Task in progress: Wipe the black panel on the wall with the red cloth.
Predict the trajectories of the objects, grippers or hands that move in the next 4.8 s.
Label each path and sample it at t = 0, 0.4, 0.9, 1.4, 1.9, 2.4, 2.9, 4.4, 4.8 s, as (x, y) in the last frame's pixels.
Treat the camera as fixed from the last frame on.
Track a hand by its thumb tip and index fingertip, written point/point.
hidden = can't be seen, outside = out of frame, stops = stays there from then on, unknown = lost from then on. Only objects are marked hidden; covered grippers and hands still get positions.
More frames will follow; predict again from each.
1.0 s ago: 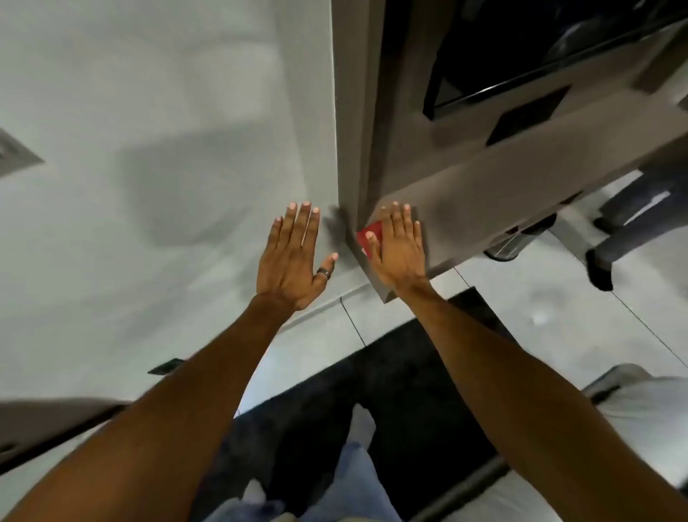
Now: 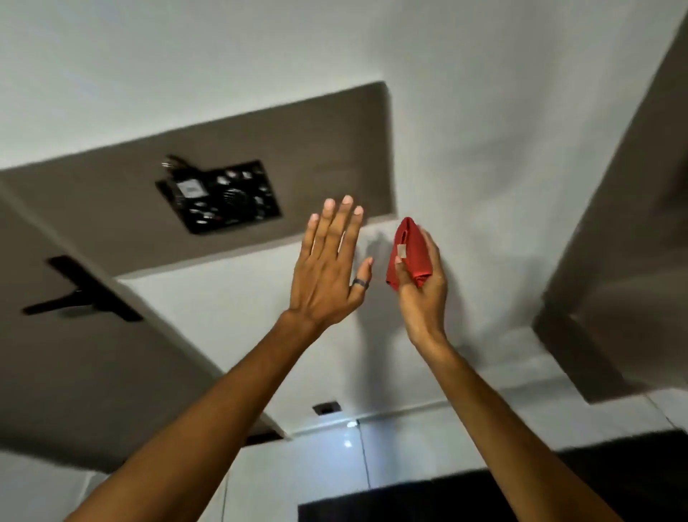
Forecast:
red cloth: (409, 254) (237, 183) (241, 190) (242, 189) (242, 194) (238, 188) (243, 192) (234, 177) (230, 174)
left hand: (367, 254)/(352, 206) (160, 213)/(116, 171) (147, 193)/(109, 154) stops
right hand: (394, 260)/(417, 231) (240, 196)/(232, 151) (225, 204)/(224, 172) (218, 195)/(222, 164) (224, 203)/(226, 175) (218, 193)/(219, 159) (222, 197)/(222, 165) (215, 187)/(214, 153) (210, 182)/(209, 151)

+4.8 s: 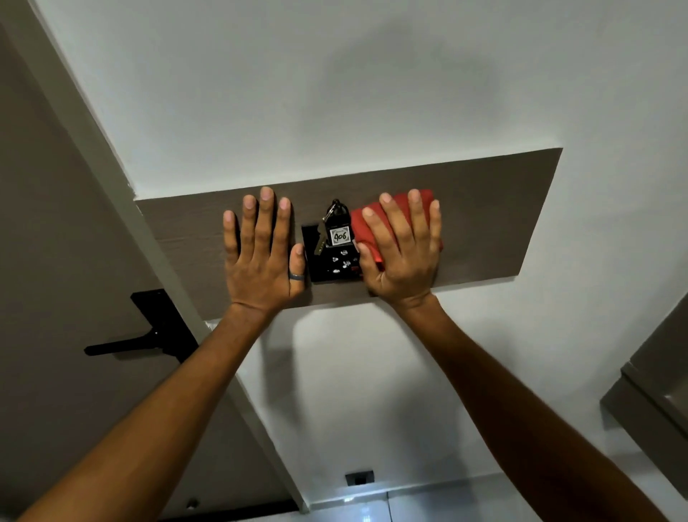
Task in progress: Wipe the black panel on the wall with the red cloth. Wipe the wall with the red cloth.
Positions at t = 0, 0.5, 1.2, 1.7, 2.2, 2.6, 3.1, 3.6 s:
red cloth: (391, 226) (401, 266) (358, 257) (350, 261) (363, 263) (392, 227) (482, 303) outside
left hand: (294, 240)/(274, 198) (295, 241)/(276, 200) (293, 239)/(275, 196) (292, 238)/(272, 197) (291, 242)/(273, 200) (292, 241)/(273, 198) (392, 324)/(377, 280) (643, 397)/(610, 356)
right hand: (365, 232)/(375, 201) (383, 269)/(387, 249) (325, 267)/(332, 240) (320, 271)/(327, 242) (338, 278)/(339, 250) (364, 234)/(368, 202) (482, 303)/(487, 276) outside

